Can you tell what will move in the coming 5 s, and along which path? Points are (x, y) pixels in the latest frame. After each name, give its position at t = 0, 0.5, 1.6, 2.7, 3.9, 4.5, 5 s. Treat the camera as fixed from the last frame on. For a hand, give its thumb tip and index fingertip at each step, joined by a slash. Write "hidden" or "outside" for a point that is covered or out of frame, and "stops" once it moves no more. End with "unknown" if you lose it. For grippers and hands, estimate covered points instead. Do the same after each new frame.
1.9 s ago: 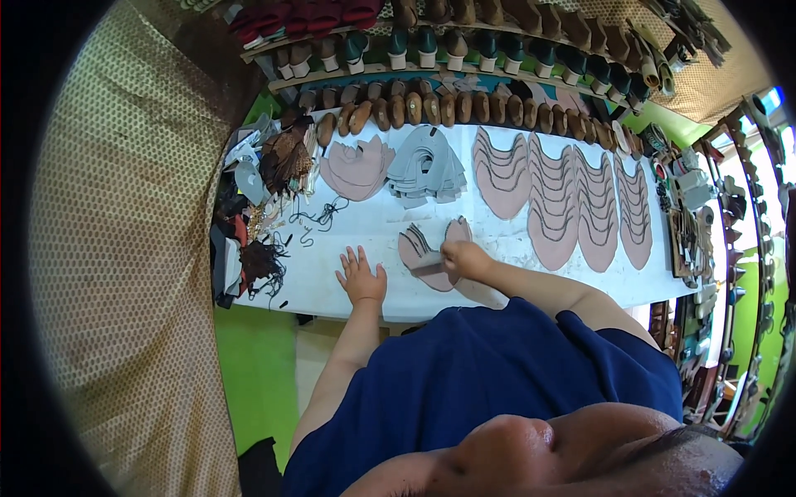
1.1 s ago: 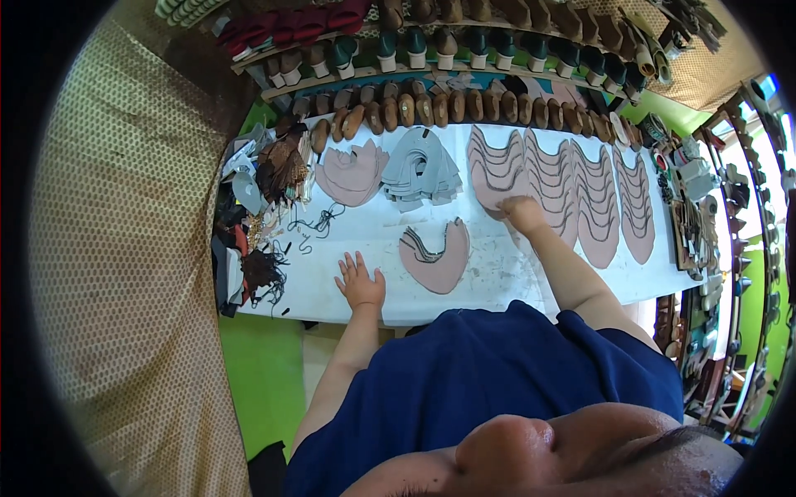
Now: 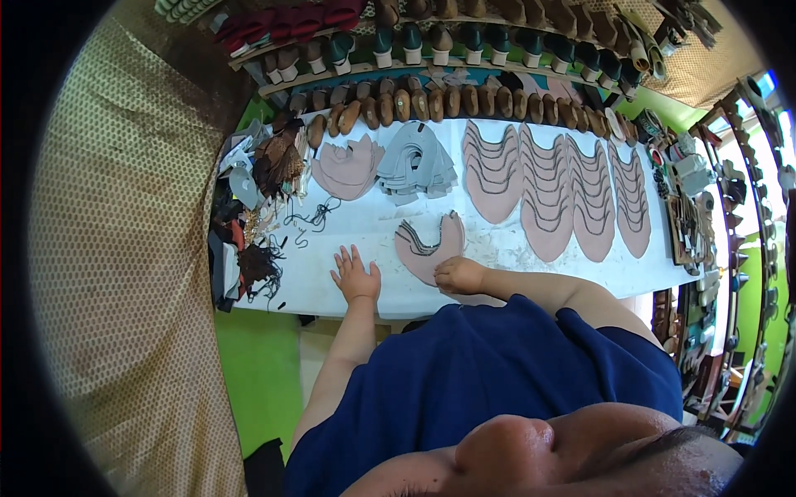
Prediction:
pink U-shaped shoe upper: (427, 266) (429, 264) (503, 163) (493, 212) hidden (494, 219) (494, 219)
pink U-shaped shoe upper: hidden hidden (432, 266) (432, 266) (432, 266) (432, 266) (437, 239)
right hand: (444, 288)/(440, 283) (442, 283)/(441, 277) (512, 162)/(503, 152) (470, 220)/(470, 202) unknown

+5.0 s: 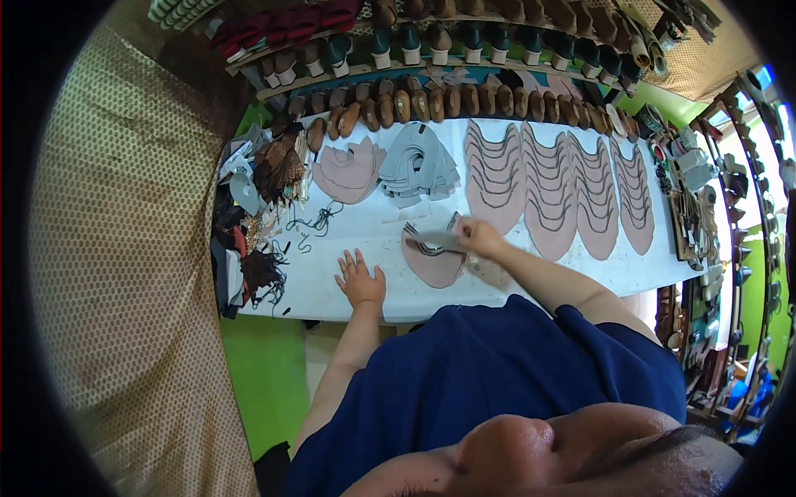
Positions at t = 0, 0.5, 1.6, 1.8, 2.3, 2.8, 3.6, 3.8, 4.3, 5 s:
pink U-shaped shoe upper: (440, 241) (488, 209) (495, 233) stops
pink U-shaped shoe upper: (437, 270) (437, 270) (437, 270) (437, 270) (437, 270) (431, 264) (468, 207) (534, 192) (544, 254) (549, 247)
right hand: (461, 242)/(458, 236) (503, 207)/(493, 199) (442, 292)/(436, 283) (442, 284)/(442, 279) (461, 240)/(459, 227) (447, 280)/(446, 276) (491, 209)/(490, 193) (542, 193)/(537, 180) (537, 262)/(532, 255) (520, 256)/(523, 253)

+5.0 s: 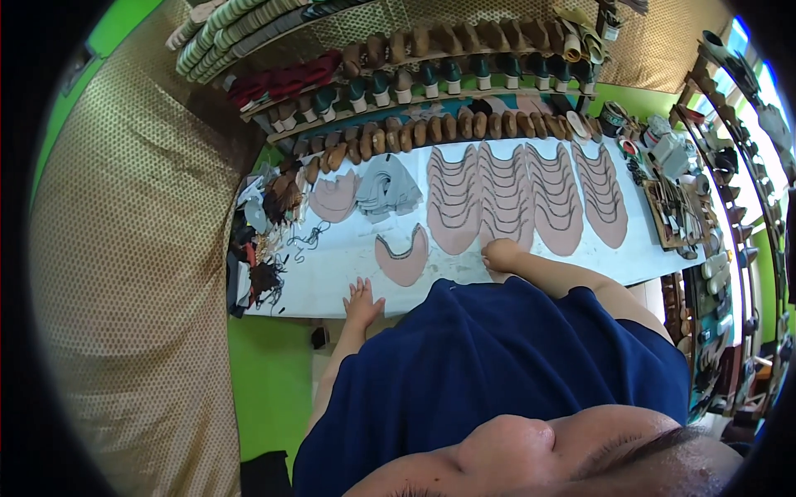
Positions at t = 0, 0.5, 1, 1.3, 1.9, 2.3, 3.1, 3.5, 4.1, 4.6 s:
pink U-shaped shoe upper: (403, 268) (403, 268) (400, 230) (498, 202) (558, 248) stops
pink U-shaped shoe upper: hidden hidden (401, 265) (401, 265) (401, 265) (401, 265) (401, 265) (411, 253) (595, 224) (612, 238)
left hand: (383, 300)/(365, 280) (339, 301)/(330, 290) (346, 288)/(332, 272) (350, 274)/(328, 260) (383, 278)/(356, 264) (388, 285)/(362, 266) (381, 302)/(372, 271) unknown
right hand: (484, 261)/(490, 259) (421, 285)/(409, 272) (434, 232)/(437, 225) (523, 193)/(520, 185) (558, 262)/(554, 257) (559, 261)/(560, 262) (420, 285)/(410, 275) (435, 249)/(434, 243) (606, 212)/(602, 208) (614, 248)/(608, 246)

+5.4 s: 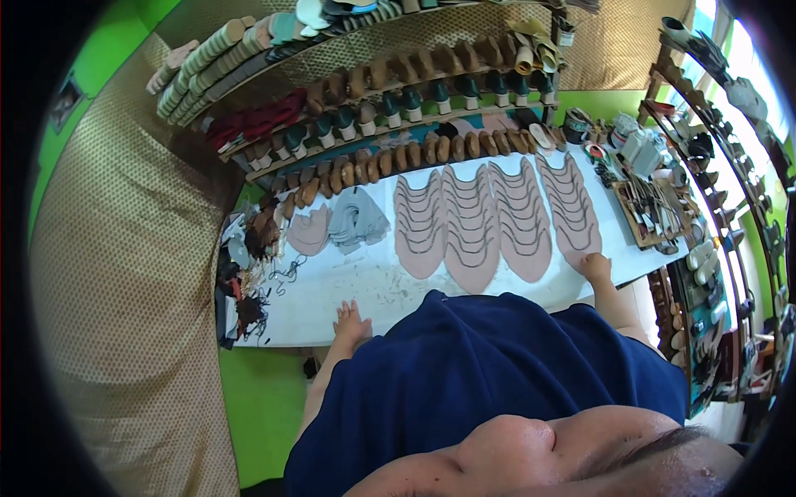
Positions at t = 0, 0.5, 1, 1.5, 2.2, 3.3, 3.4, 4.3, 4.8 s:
plain pink U-shaped leather piece: (308, 237) (308, 237) (308, 237) (308, 237) (297, 219) (327, 303) (330, 303) stops
left hand: (370, 320)/(350, 300) (331, 326)/(319, 306) unknown
right hand: (582, 260)/(586, 265) (486, 258)/(491, 257) (377, 282)/(380, 279) (337, 252)/(338, 248) (318, 213)/(318, 204) (342, 305)/(344, 303) (330, 299)/(333, 297) (276, 243)/(278, 242) (318, 268)/(322, 267)

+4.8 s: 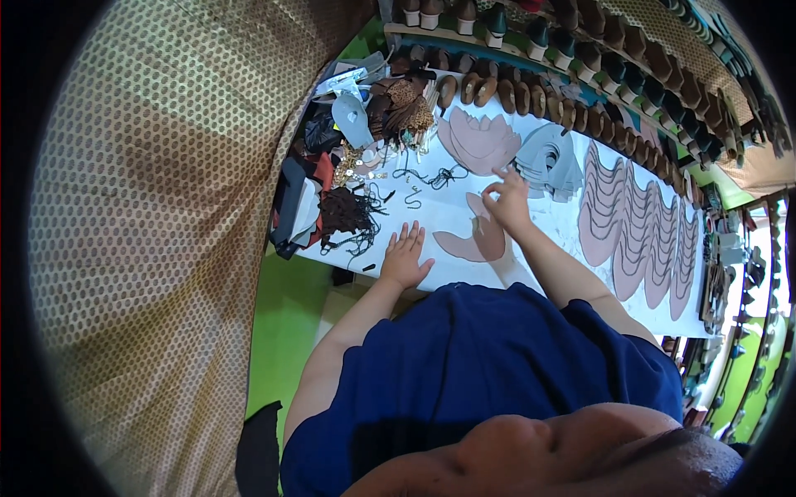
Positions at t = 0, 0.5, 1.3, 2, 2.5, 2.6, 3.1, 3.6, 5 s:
thin dark cord: hidden hidden hidden hidden hidden hidden (471, 191) (471, 192) (478, 225)
right hand: (485, 197)/(489, 197) (456, 197)/(458, 194) (435, 182)/(432, 181) (441, 119)/(444, 115) (525, 157)/(529, 153) (506, 170)/(509, 165) (480, 183)/(478, 179) (472, 193)/(470, 191) (442, 237)/(443, 236)

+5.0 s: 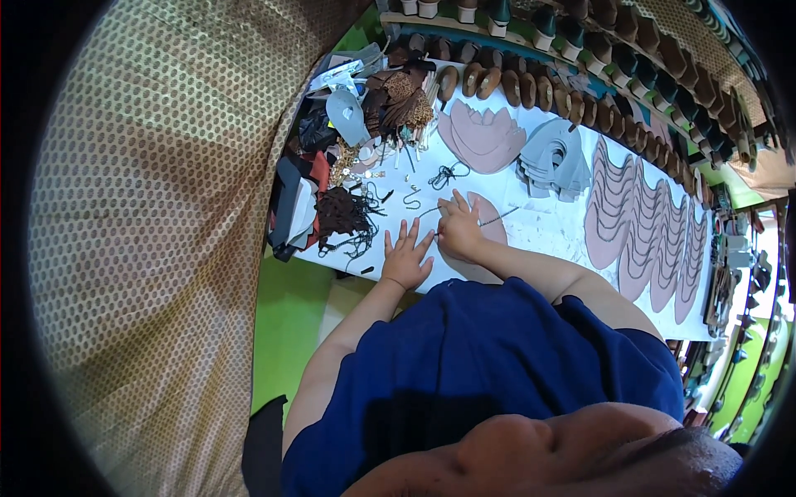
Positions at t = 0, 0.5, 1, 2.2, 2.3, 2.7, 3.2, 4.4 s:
thin dark cord: (480, 224) (465, 230) (477, 224) (478, 244) (479, 244) (486, 247) stops
left hand: (431, 260)/(433, 232) (427, 261)/(434, 235) (438, 264)/(440, 234) (439, 253)/(442, 231) (438, 257)/(439, 230) (451, 265)/(454, 233) (447, 263)/(451, 231) (457, 262)/(455, 226)
right hand: (442, 237)/(443, 235) (473, 223)/(471, 219) (516, 216)/(514, 212) (517, 258)/(516, 251) (516, 260)/(516, 256) (518, 262)/(520, 260) stops

